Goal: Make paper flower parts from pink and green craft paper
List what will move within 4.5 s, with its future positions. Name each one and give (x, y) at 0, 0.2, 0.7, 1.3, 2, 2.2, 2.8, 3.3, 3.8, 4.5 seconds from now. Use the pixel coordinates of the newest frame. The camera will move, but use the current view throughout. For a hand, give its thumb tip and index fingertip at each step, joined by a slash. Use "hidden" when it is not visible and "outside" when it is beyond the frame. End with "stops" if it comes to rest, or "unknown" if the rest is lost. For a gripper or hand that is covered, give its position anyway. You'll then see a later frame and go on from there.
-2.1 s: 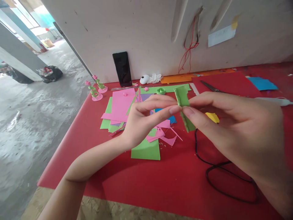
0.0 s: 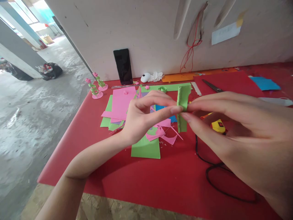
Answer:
partly rolled green paper strip: (183, 108) (186, 107) (187, 107) (186, 104) (185, 102) (189, 100) (188, 98) (189, 99) (188, 104) (184, 100)
left hand: (182, 109)/(179, 114) (177, 109)/(182, 111) (176, 112)/(186, 109) (182, 111)/(185, 114) (182, 106)/(184, 108) (178, 108)/(184, 105) (180, 109)/(185, 105) (180, 110)/(186, 106) (183, 113)/(183, 113) (181, 104)/(180, 111)
right hand: (185, 107)/(185, 111) (183, 113)/(184, 114) (184, 113)/(183, 113) (182, 111)/(182, 111) (179, 110)/(182, 113) (184, 108)/(182, 111) (185, 106)/(183, 109) (185, 108)/(183, 111) (184, 108)/(183, 110) (186, 104)/(183, 109)

